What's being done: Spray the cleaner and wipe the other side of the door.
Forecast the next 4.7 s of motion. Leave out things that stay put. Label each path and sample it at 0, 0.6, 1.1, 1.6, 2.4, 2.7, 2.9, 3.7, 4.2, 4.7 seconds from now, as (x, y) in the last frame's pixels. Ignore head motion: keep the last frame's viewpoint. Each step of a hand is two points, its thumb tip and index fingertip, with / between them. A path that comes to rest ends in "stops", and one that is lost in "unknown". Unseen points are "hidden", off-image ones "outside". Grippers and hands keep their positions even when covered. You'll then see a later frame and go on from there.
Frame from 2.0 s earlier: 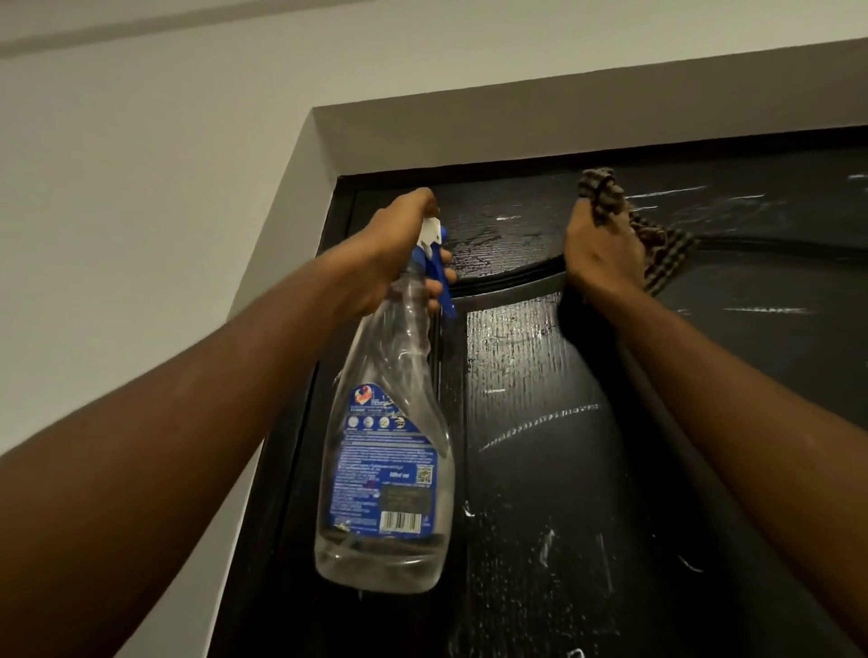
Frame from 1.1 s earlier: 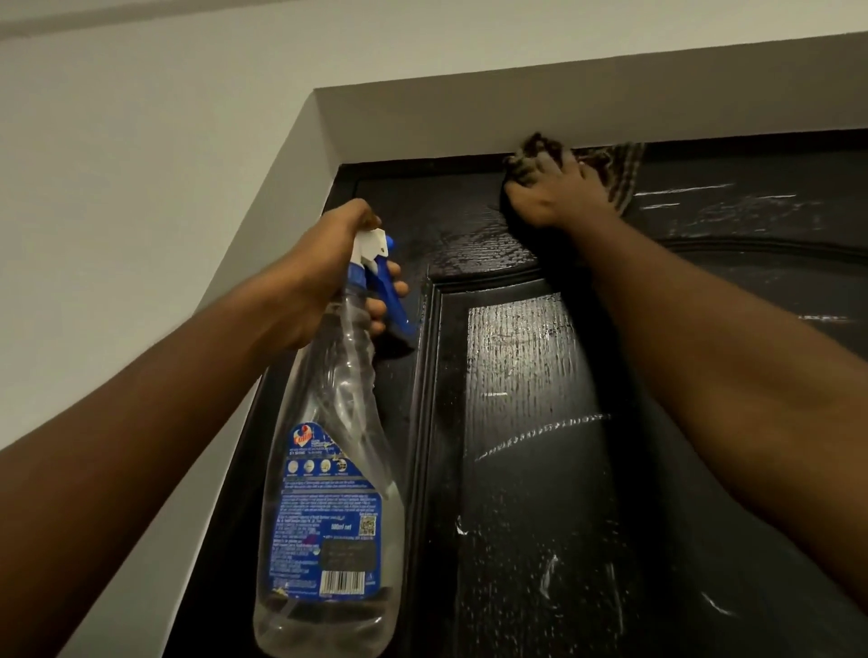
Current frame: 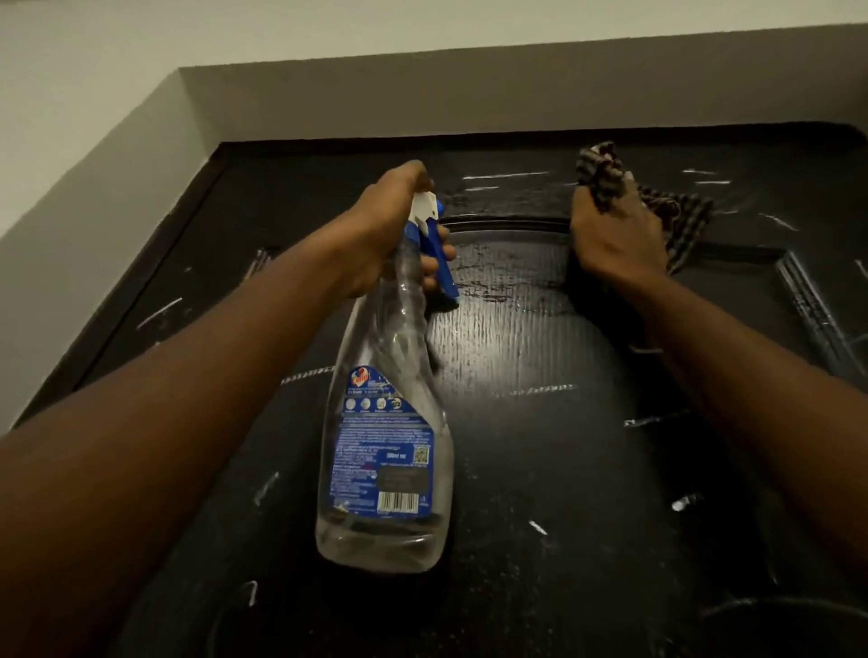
clear spray bottle with blue trigger: (389, 393) (351, 368) (337, 383) (353, 388) (578, 369) (612, 364) (592, 363) (559, 382) (609, 399) (766, 468)
checkered cleaning cloth: (644, 206) (486, 174) (519, 152) (619, 173) (866, 204) (824, 171) (731, 155) (634, 168) (812, 148) (863, 167)
left hand: (428, 182)/(449, 214) (384, 166)/(402, 197) (370, 170)/(392, 201) (388, 161)/(412, 193) (626, 153)/(635, 184) (665, 153)/(668, 189) (623, 149)/(632, 181) (596, 158)/(612, 189) (640, 165)/(654, 198) (838, 203)/(842, 240)
right hand: (581, 186)/(588, 187) (429, 198)/(428, 168) (461, 164)/(471, 133) (565, 178)/(575, 146) (846, 161)/(794, 185) (778, 132)/(770, 133) (654, 159)/(669, 132) (592, 193)/(579, 163) (737, 149)/(750, 132) (860, 172)/(844, 189)

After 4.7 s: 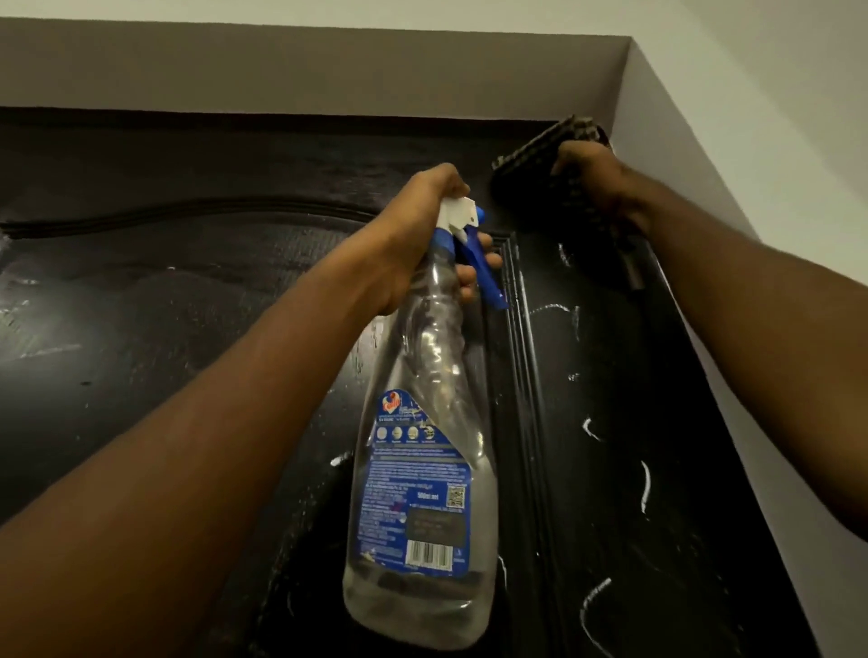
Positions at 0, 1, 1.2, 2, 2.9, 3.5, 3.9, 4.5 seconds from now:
clear spray bottle with blue trigger: (427, 427) (428, 514) (388, 525) outside outside outside outside (148, 641)
checkered cleaning cloth: (553, 163) (602, 258) (580, 327) (677, 345) (619, 459) (570, 359) (505, 470) (477, 380)
left hand: (470, 192)/(490, 226) (443, 257)/(471, 298) (423, 261)/(450, 296) (507, 363)/(535, 433) (422, 395)/(448, 451) (382, 371)/(403, 437) (290, 338)/(318, 396) (280, 310)/(305, 375)
right hand: (552, 167)/(544, 182) (526, 273)/(535, 221) (543, 366)/(513, 308) (689, 337)/(638, 336) (557, 518)/(537, 422) (504, 355)/(541, 303) (434, 526)/(443, 415) (425, 414)/(420, 339)

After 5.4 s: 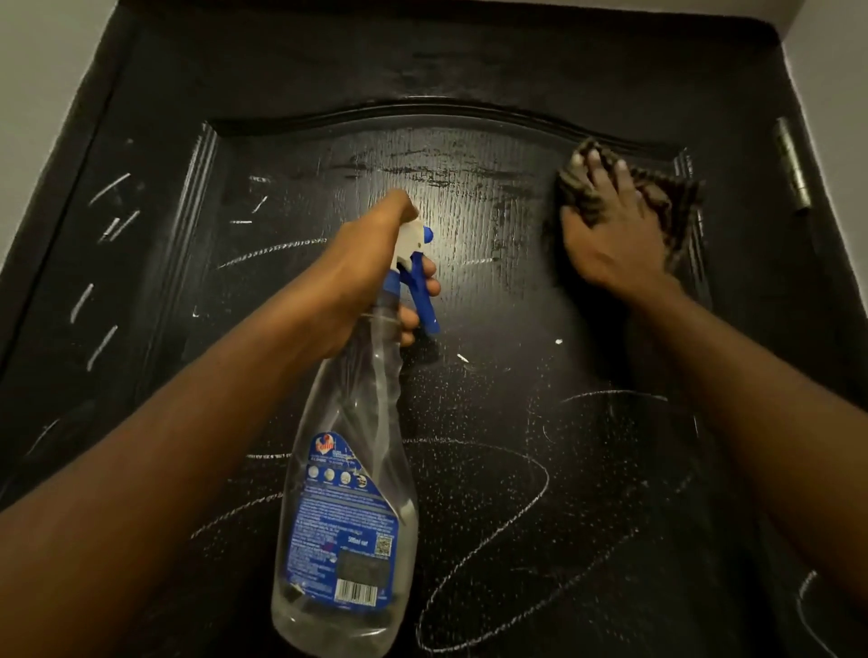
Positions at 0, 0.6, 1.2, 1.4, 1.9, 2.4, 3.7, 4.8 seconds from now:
clear spray bottle with blue trigger: (358, 450) (406, 463) (262, 424) (236, 423) (209, 428) (92, 434) outside outside
checkered cleaning cloth: (631, 201) (638, 274) (451, 207) (459, 306) (423, 236) (418, 165) (329, 298) (292, 256)
left hand: (418, 207)/(440, 257) (473, 212)/(493, 264) (309, 177)/(336, 213) (288, 178)/(324, 215) (255, 185)/(290, 211) (128, 178)/(167, 223) (13, 223)/(75, 275) outside
right hand: (563, 204)/(584, 153) (586, 297)/(577, 236) (396, 231)/(398, 175) (418, 350)/(405, 283) (376, 265)/(372, 208) (351, 165)/(376, 118) (295, 346)/(283, 280) (221, 256)/(257, 205)

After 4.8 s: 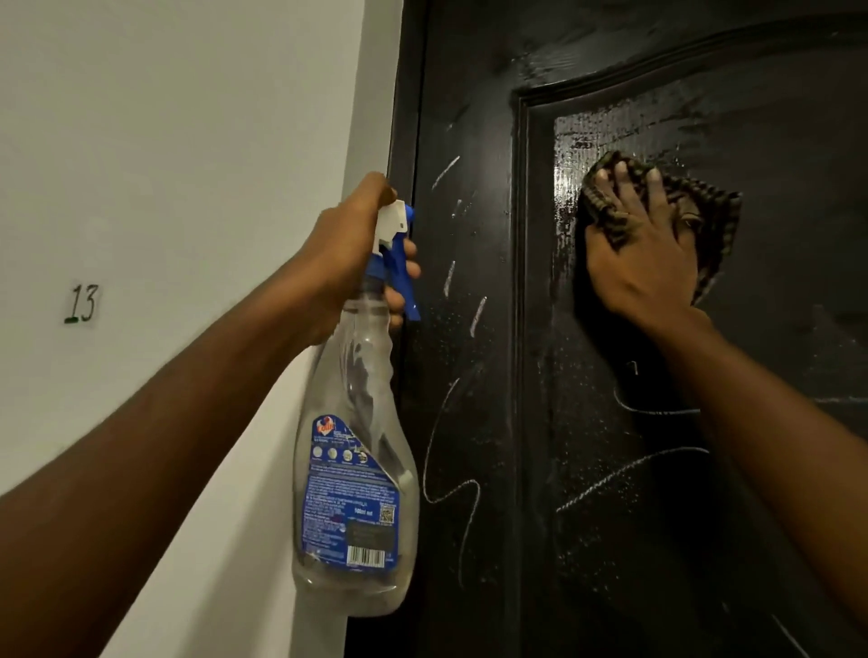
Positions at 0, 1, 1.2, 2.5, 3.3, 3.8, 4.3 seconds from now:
clear spray bottle with blue trigger: (362, 421) (282, 377) (284, 384) (290, 619) outside stops
checkered cleaning cloth: (662, 217) (493, 128) (457, 169) (521, 301) (480, 440) (452, 476) (462, 403)
left hand: (392, 186)/(421, 240) (300, 162)/(336, 215) (295, 166)/(334, 212) (348, 371)/(377, 424) (295, 415)/(335, 451) stops
right hand: (589, 224)/(604, 169) (435, 152)/(445, 100) (410, 203)/(410, 152) (491, 320)/(473, 267) (456, 491)/(424, 434) (420, 530)/(394, 463) (416, 452)/(408, 383)

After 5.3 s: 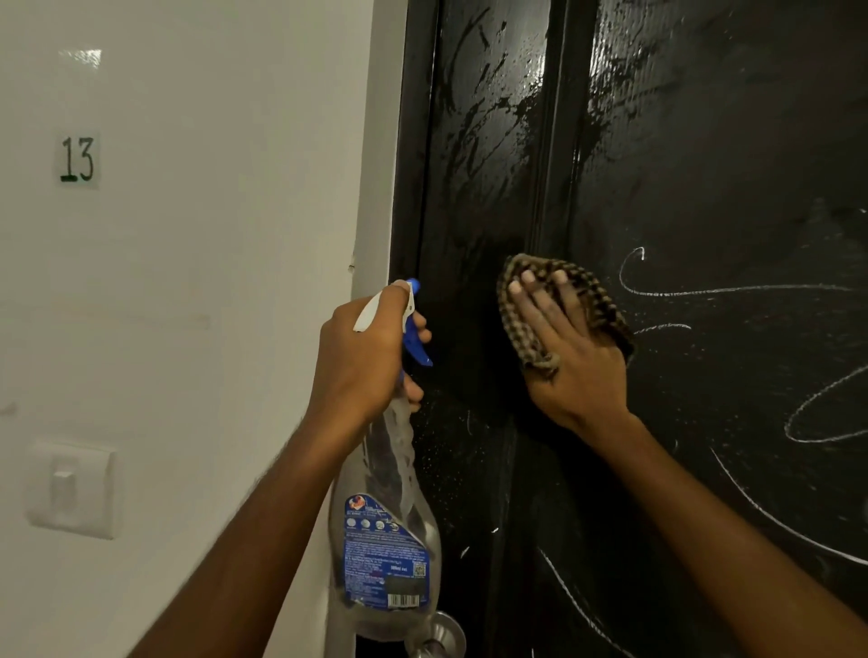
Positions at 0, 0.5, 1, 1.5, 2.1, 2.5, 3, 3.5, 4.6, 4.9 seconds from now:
clear spray bottle with blue trigger: (387, 472) (506, 429) (466, 407) (429, 416) (486, 427) (567, 428) (701, 468) (642, 440) (700, 448) (849, 483)
checkered cleaning cloth: (563, 315) (786, 243) (644, 214) (627, 240) (745, 208) (731, 320) outside (823, 379) (848, 366) outside
left hand: (397, 287)/(423, 318) (564, 246)/(568, 300) (486, 217)/(507, 264) (446, 241)/(465, 279) (518, 246)/(537, 294) (602, 239)/(616, 289) (795, 278)/(783, 337) (689, 252)/(690, 300) (731, 263)/(736, 308) outside
right hand: (521, 343)/(518, 279) (735, 244)/(772, 218) (580, 256)/(589, 182) (563, 274)/(565, 208) (665, 241)/(688, 166) (689, 350)/(676, 290) outside (775, 415)/(759, 350) (808, 402)/(786, 338) outside

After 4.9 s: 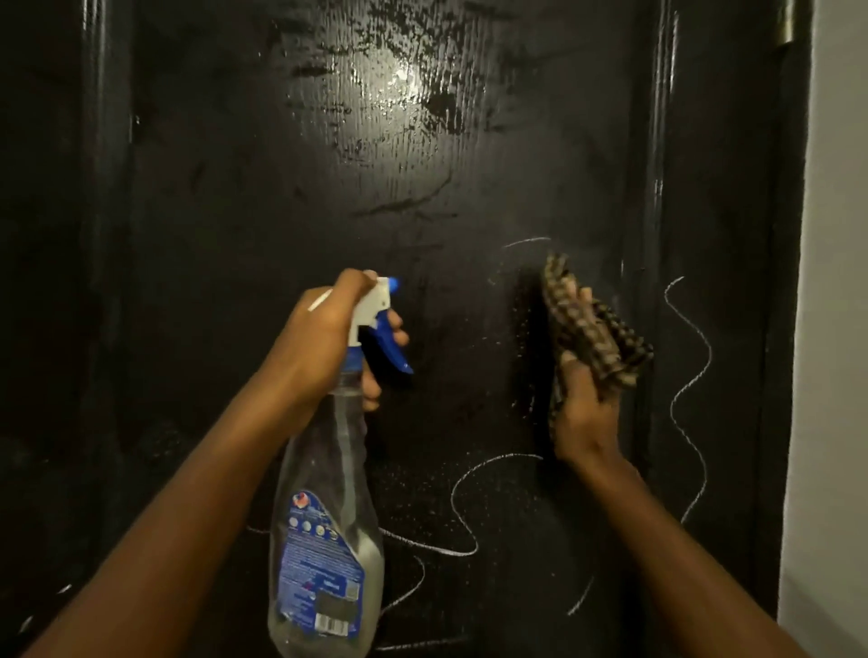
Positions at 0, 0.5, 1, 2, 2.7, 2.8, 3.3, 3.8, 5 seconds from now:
clear spray bottle with blue trigger: (331, 482) (417, 488) (388, 486) (484, 501) (597, 523) (591, 523) (591, 534) (606, 581) (597, 638)
checkered cleaning cloth: (590, 332) (558, 218) (625, 231) (651, 408) (784, 260) (738, 254) (782, 303) (772, 402) (702, 453)
left hand: (371, 269)/(402, 325) (427, 264)/(454, 316) (407, 258)/(433, 311) (504, 287)/(527, 338) (645, 324)/(646, 375) (630, 322)/(637, 374) (617, 343)/(626, 391) (635, 396)/(645, 443) (596, 453)/(612, 492)
right hand: (564, 350)/(573, 292) (498, 249)/(505, 172) (572, 272)/(571, 202) (608, 444)/(605, 374) (754, 260)/(759, 245) (671, 267)/(692, 213) (712, 302)/(749, 249) (731, 418)/(760, 363) (641, 492)/(654, 423)

